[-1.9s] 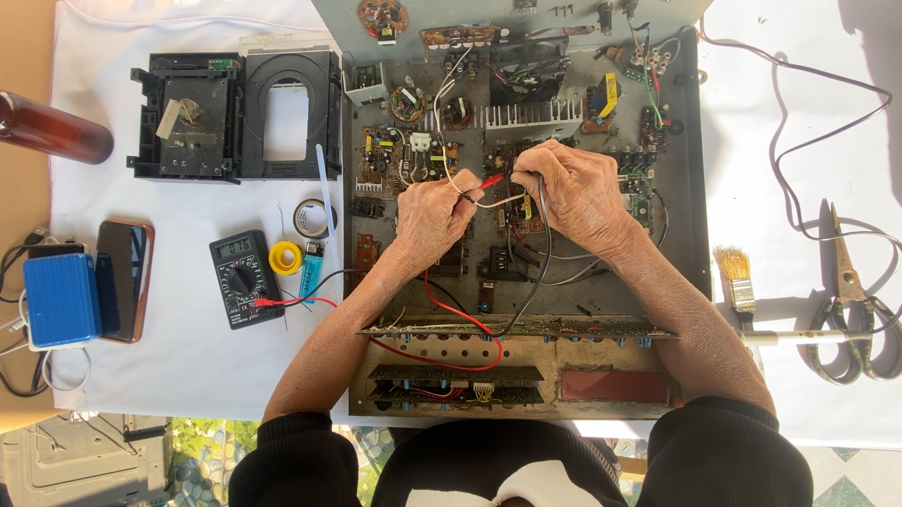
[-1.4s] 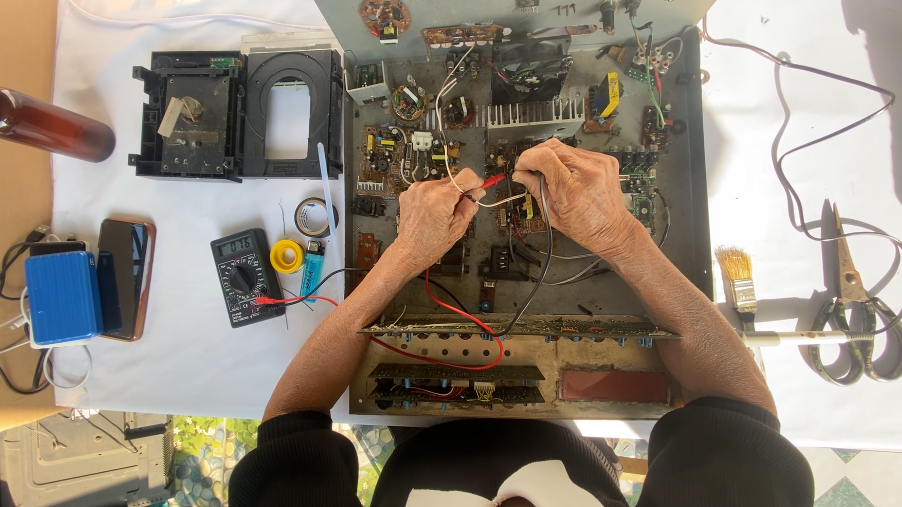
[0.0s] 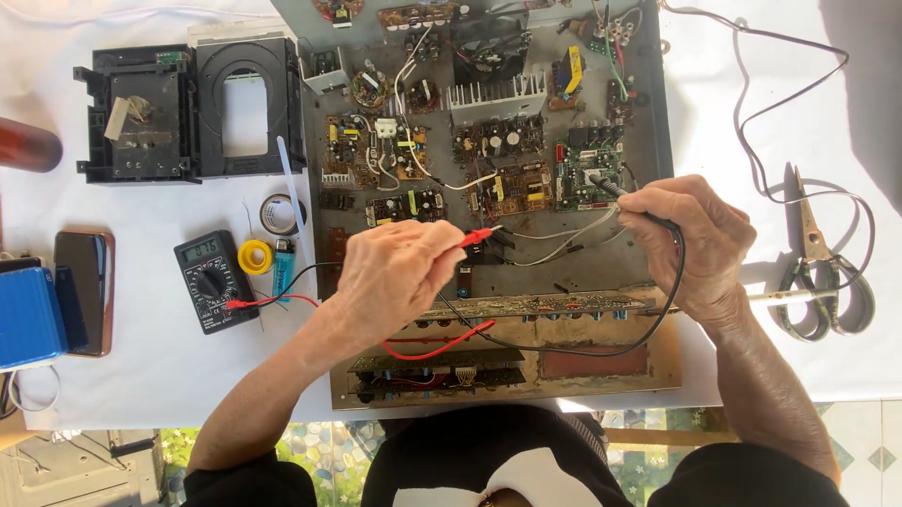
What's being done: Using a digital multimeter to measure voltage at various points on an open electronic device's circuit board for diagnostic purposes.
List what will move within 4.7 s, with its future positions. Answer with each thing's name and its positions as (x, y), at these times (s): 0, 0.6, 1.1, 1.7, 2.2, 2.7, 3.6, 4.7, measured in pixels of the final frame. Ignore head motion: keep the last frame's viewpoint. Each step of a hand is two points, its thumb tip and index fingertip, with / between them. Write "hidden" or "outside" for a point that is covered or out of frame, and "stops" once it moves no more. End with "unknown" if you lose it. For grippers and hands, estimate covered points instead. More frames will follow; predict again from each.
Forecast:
red multimeter probe: (475, 237) (573, 199) (558, 201) (559, 202) hidden hidden (607, 201) (607, 200)
black multimeter probe: (620, 196) (658, 175) (655, 181) (649, 181) (660, 186) stops
left hand: (456, 242)/(449, 258) (559, 205)/(546, 210) (544, 211)/(533, 216) (544, 212)/(532, 215) (593, 205)/(594, 205) (591, 208)/(592, 202) (586, 203)/(596, 197) (593, 202)/(602, 194)
right hand: (624, 208)/(631, 200) (653, 176)/(655, 172) (645, 177)/(647, 173) (639, 176)/(643, 174) stops

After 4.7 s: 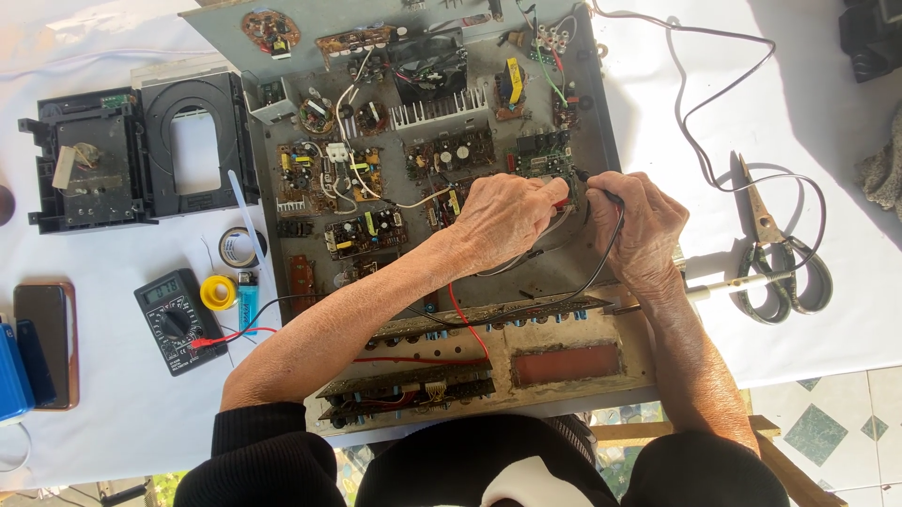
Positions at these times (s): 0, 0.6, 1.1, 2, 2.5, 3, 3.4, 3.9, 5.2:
red multimeter probe: (561, 206) (559, 209) (512, 213) (429, 255) (440, 250) hidden hidden hidden hidden
black multimeter probe: (605, 193) (608, 192) (604, 185) (466, 249) (458, 248) (453, 253) (455, 260) (450, 257) (442, 265)
left hand: (547, 208)/(555, 200) (544, 213)/(549, 207) (501, 221)/(501, 221) (426, 277)/(410, 263) (435, 275)/(423, 260) (418, 265)/(423, 266) (416, 270)/(425, 268) (413, 273)/(425, 272) (413, 278)/(425, 280)
right hand: (589, 185)/(591, 183) (594, 183)/(597, 181) (600, 183)/(602, 183) (488, 259)/(477, 252) (481, 260)/(472, 253) (480, 268)/(457, 255) (487, 281)/(459, 267) (478, 276)/(454, 260) (465, 284)/(448, 268)

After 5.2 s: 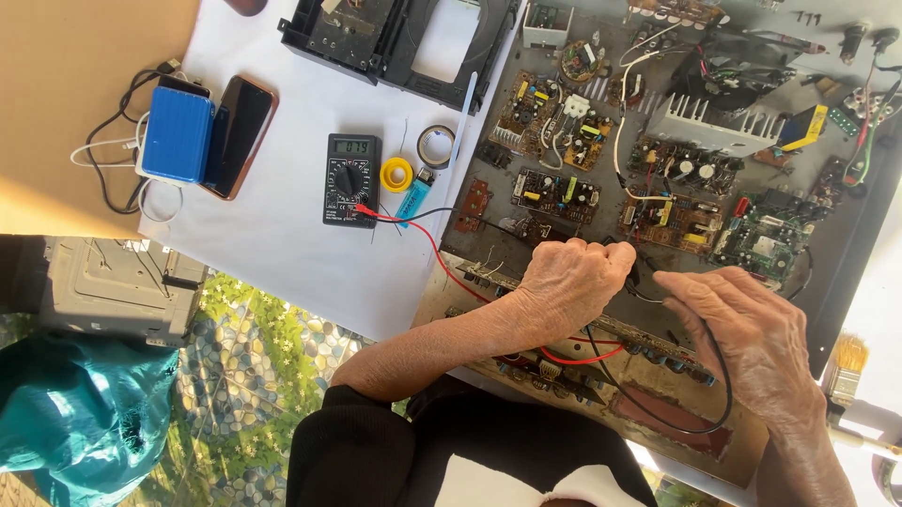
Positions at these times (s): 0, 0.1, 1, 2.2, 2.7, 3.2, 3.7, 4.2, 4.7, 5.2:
left hand: (582, 261)/(600, 270) (583, 262)/(601, 267) (602, 270)/(604, 263) (582, 263)/(601, 269) (578, 266)/(600, 269) (580, 268)/(601, 269) (576, 269)/(599, 269) (580, 265)/(598, 272) (582, 264)/(599, 273) (587, 262)/(600, 269)

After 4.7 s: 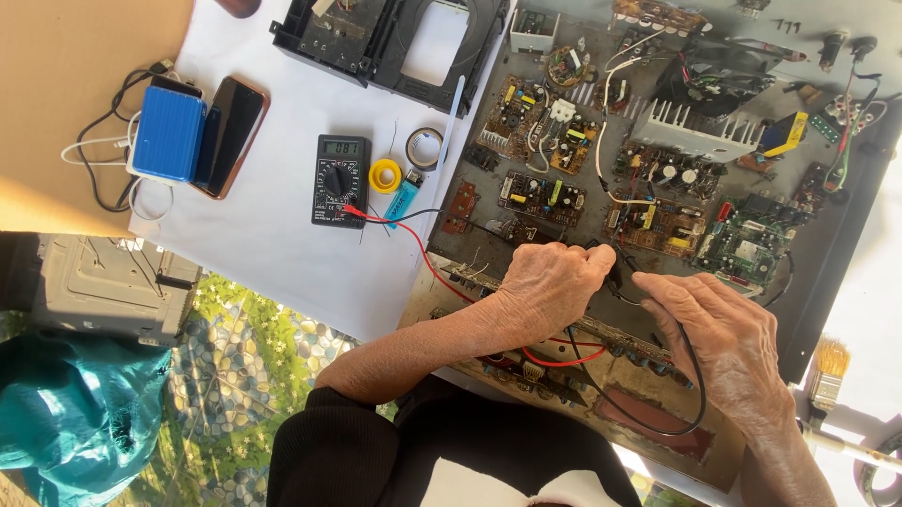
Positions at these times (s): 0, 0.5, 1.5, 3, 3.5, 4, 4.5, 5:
black multimeter probe: (633, 269) (628, 269) (636, 273) (537, 248) stops
left hand: (565, 266)/(581, 275) (570, 265)/(583, 272) (571, 263)/(582, 276) (475, 238)/(471, 238) stops
right hand: (646, 299)/(636, 279) (645, 301)/(635, 283) (649, 300)/(640, 283) (545, 256)/(537, 244) stops

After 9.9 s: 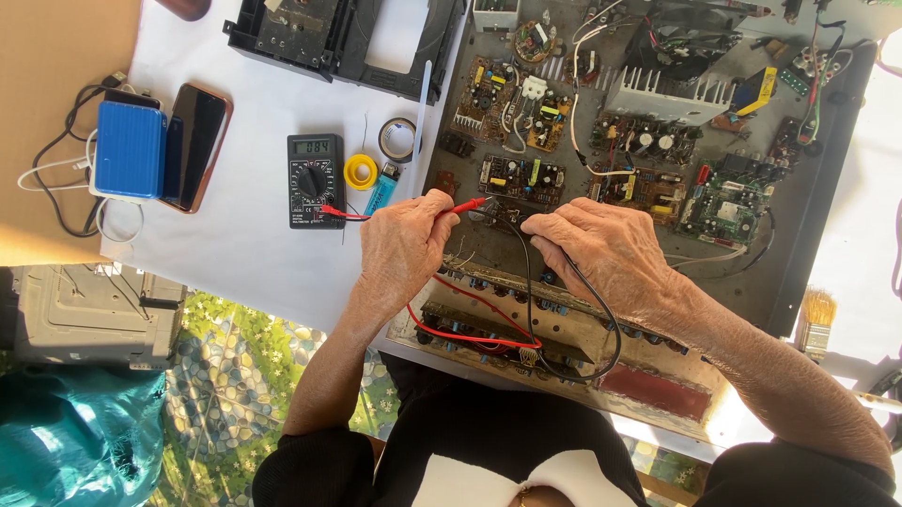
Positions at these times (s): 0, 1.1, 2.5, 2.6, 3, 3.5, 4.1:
red multimeter probe: (468, 206) (469, 211) (468, 119) (479, 121) (487, 127) (484, 124) (487, 134)
black multimeter probe: (521, 225) (537, 234) (534, 53) (529, 50) stops
left hand: (457, 211)/(451, 215) (459, 215)/(452, 220) (451, 122)/(448, 124) (464, 123)/(461, 123) (469, 126)/(466, 127) (467, 127)/(465, 123) (471, 134)/(468, 133)
right hand: (534, 237)/(529, 231) (548, 232)/(533, 228) (519, 51)/(522, 57) (516, 48)/(518, 52) (511, 50)/(516, 58) (517, 47)/(522, 60) (517, 50)/(524, 62)

